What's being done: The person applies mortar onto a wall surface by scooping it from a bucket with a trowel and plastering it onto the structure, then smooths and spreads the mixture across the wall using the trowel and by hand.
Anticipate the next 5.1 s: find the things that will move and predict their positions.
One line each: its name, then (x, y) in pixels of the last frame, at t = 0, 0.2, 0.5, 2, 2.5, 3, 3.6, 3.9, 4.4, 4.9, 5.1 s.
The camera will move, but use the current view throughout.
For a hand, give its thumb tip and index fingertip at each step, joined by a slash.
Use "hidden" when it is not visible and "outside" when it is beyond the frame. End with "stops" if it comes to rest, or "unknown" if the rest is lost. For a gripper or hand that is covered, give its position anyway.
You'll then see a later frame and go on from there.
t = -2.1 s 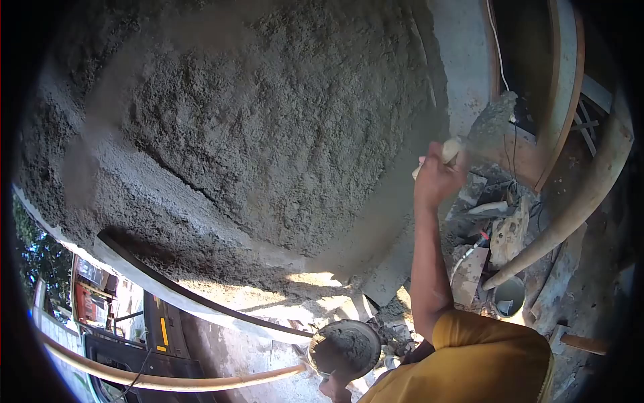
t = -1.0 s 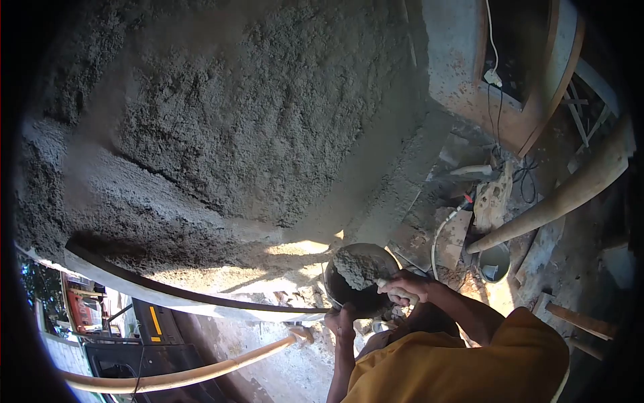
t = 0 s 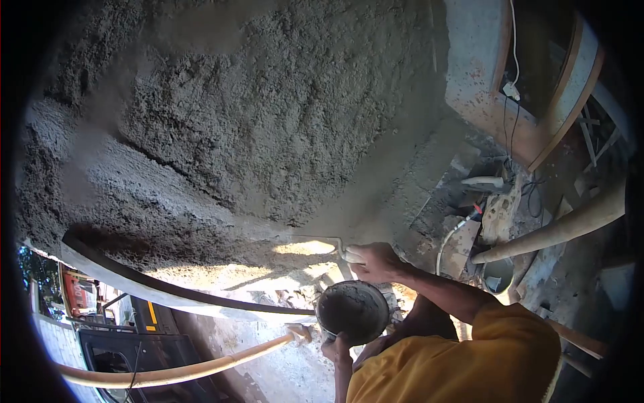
pointed trowel with pale wooden handle: (332, 243) (374, 284) (378, 301) (348, 282) (387, 280) (404, 185) (374, 60) (387, 278) (411, 276) (429, 129) (492, 10)
black mortar-coated bucket: (352, 312) (365, 302) (370, 292) (342, 306) (377, 282) (372, 280) (362, 300) (383, 292) (408, 269) (393, 268) (373, 286)
left hand: (345, 334)/(344, 331) (353, 323)/(351, 322) (355, 316)/(356, 315) (333, 326)/(333, 323) (358, 303)/(355, 307) (358, 305)/(357, 306) (358, 323)/(354, 323) (371, 315)/(369, 315) (392, 294)/(388, 302) (381, 294)/(380, 294) (363, 312)/(364, 313)
right hand: (358, 265)/(358, 255) (393, 304)/(399, 303) (386, 308)/(392, 311) (367, 296)/(366, 287) (391, 296)/(399, 302) (423, 212)/(406, 206) (394, 106)/(396, 100) (413, 282)/(408, 277) (419, 285)/(422, 292) (450, 157)/(432, 153) (486, 31)/(476, 27)

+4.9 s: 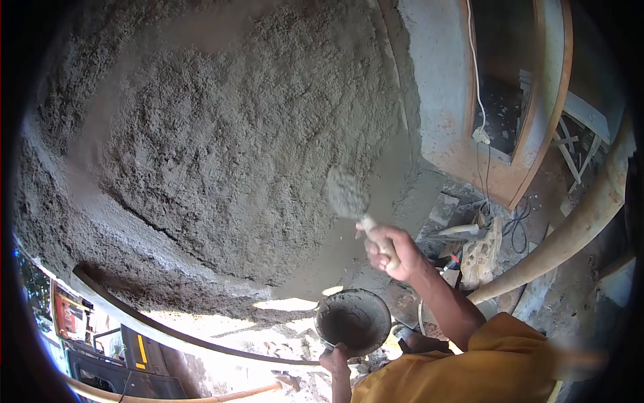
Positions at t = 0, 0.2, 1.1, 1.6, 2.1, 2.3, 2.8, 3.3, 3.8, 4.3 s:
pointed trowel with pale wooden handle: (358, 210) (411, 84) (338, 311) (351, 332) (327, 225) (383, 102) (244, 192) (318, 335) (330, 347) (322, 211)
black mortar-coated bucket: (353, 322) (339, 338) (337, 330) (346, 318) (320, 332) (310, 351) (301, 358) (317, 340) (327, 334) (305, 353)
left hand: (342, 345)/(341, 345) (330, 360)/(332, 361) (327, 350)/(325, 357) (329, 342)/(328, 343) (308, 358)/(311, 359) (301, 371)/(304, 373) (297, 377)/(300, 380) (304, 357)/(304, 360) (313, 356)/(313, 355) (291, 376)/(300, 378)
right hand: (376, 232)/(363, 229) (401, 110)/(397, 106) (361, 324)/(361, 320) (359, 339)/(364, 344) (341, 247)/(332, 242) (351, 138)/(362, 123) (268, 230)/(263, 209) (339, 342)/(342, 337) (343, 354)/(340, 356) (306, 253)/(310, 235)

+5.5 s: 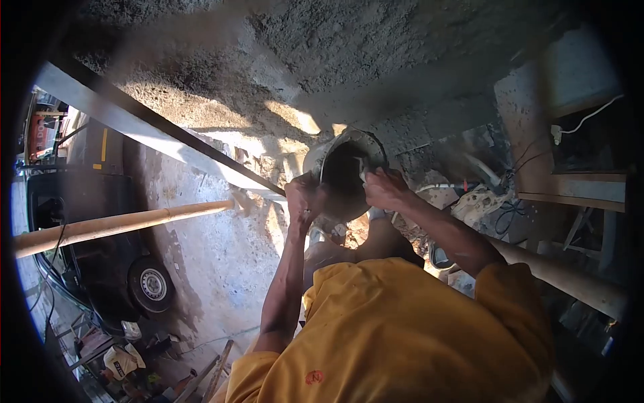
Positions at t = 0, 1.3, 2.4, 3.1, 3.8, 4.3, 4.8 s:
pointed trowel with pale wooden handle: (361, 168) (344, 172) (395, 29) (384, 177) (395, 188) (376, 173) (473, 130)
black mortar-coated bucket: (345, 174) (324, 175) (302, 198) (372, 181) (374, 176) (336, 180) (299, 208)
left hand: (322, 186)/(314, 192) (301, 198)/(302, 196) (289, 220)/(288, 219) (347, 189)/(337, 197) (348, 196)/(337, 173) (317, 202)/(319, 206) (276, 226)/(279, 228)
right hand: (368, 198)/(370, 188) (360, 197)/(345, 194) (359, 53)/(367, 48) (385, 211)/(387, 203) (398, 200)/(392, 205) (393, 202)/(376, 193) (439, 109)/(444, 109)

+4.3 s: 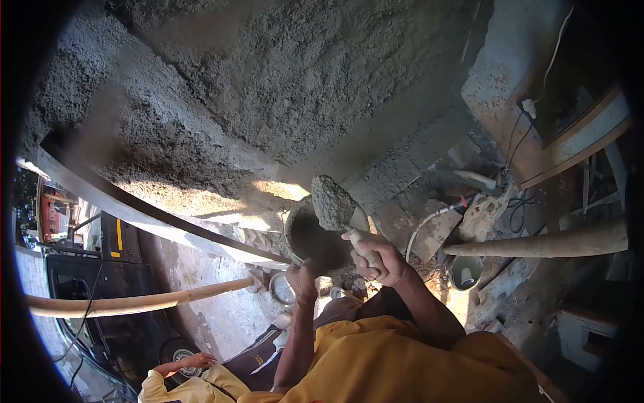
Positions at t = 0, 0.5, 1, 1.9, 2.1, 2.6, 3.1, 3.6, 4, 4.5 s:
pointed trowel with pale wooden handle: (342, 222) (424, 149) (327, 186) (335, 249) (346, 219) (308, 214) (317, 250) (318, 236) (299, 256) (340, 201)
black mortar-coated bucket: (322, 237) (299, 270) (303, 258) (295, 244) (294, 238) (309, 240) (302, 248) (302, 241) (305, 221) (329, 213)
left hand: (310, 260)/(312, 263) (282, 288)/(285, 290) (300, 281)/(302, 282) (300, 268)/(304, 271) (295, 264)/(299, 267) (292, 261)/(292, 266) (281, 268)/(283, 268) (278, 261)/(280, 262) (283, 244)/(284, 247) (311, 231)/(300, 229)
right hand: (364, 242)/(348, 238) (385, 145)/(391, 143) (335, 218)/(339, 201) (367, 268)/(366, 257) (368, 247)/(371, 236) (340, 231)/(335, 220) (342, 254)/(337, 244) (341, 256)/(340, 244) (338, 284)/(334, 261) (356, 226)/(362, 218)

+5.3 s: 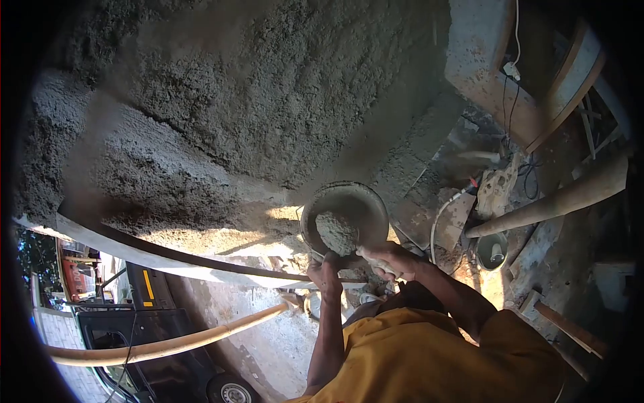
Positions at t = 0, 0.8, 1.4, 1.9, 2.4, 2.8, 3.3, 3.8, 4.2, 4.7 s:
pointed trowel with pale wooden handle: (350, 244) (396, 111) (350, 235) (368, 224) (369, 221) (374, 203) (398, 170) (379, 223) (390, 174) (379, 116)
black mortar-coated bucket: (344, 222) (303, 268) (336, 246) (358, 212) (364, 203) (362, 195) (361, 180) (377, 201) (343, 240) (329, 274)
left hand: (331, 254)/(333, 252) (295, 295)/(294, 294) (322, 266)/(320, 274) (333, 232)/(329, 241) (338, 223)/(335, 225) (341, 222)/(323, 203) (342, 216)/(329, 193) (354, 231)/(355, 226) (327, 266)/(330, 261) (317, 302)/(315, 298)
right hand: (366, 249)/(364, 259) (347, 120)/(356, 119) (369, 258)/(370, 250) (389, 237)/(386, 227) (391, 236)/(385, 225) (389, 232)/(394, 219) (396, 186)/(404, 192) (396, 232)/(386, 240) (401, 201)/(390, 195) (353, 136)/(357, 131)

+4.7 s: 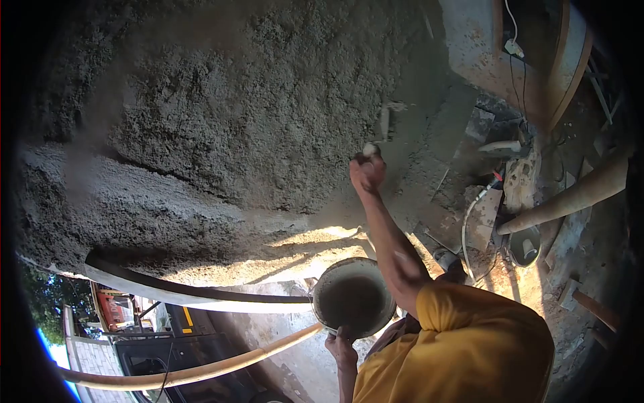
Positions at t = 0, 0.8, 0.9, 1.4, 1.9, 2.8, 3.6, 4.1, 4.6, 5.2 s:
pointed trowel with pale wooden handle: (381, 131) (375, 125) (361, 122) (273, 118) (439, 63) (450, 189) (434, 219) (436, 300) (477, 257) (481, 262)
black mortar-coated bucket: (353, 297) (388, 291) (387, 291) (360, 301) (350, 304) (357, 289) (323, 363) (335, 344) (343, 329) (343, 329)
bucket full of mortar: (358, 322) (358, 322) (358, 322) (358, 322) (358, 322) (358, 322) (358, 322) (358, 322) (364, 330) (394, 315)
left hand: (343, 326)/(341, 321) (380, 327)/(381, 325) (381, 329)/(381, 328) (355, 326)/(358, 324) (342, 324)/(345, 322) (360, 311)/(365, 308) (342, 370)/(350, 372) (346, 321)/(351, 325) (349, 339)/(350, 340) (383, 317)/(388, 321)
right hand: (357, 157)/(362, 151) (356, 137)/(359, 137) (340, 139)/(345, 139) (261, 148)/(261, 146) (335, 75)/(357, 63) (448, 212)/(452, 212) (443, 242)/(445, 239) (439, 312)/(442, 308) (478, 275)/(484, 272) (483, 281)/(488, 278)

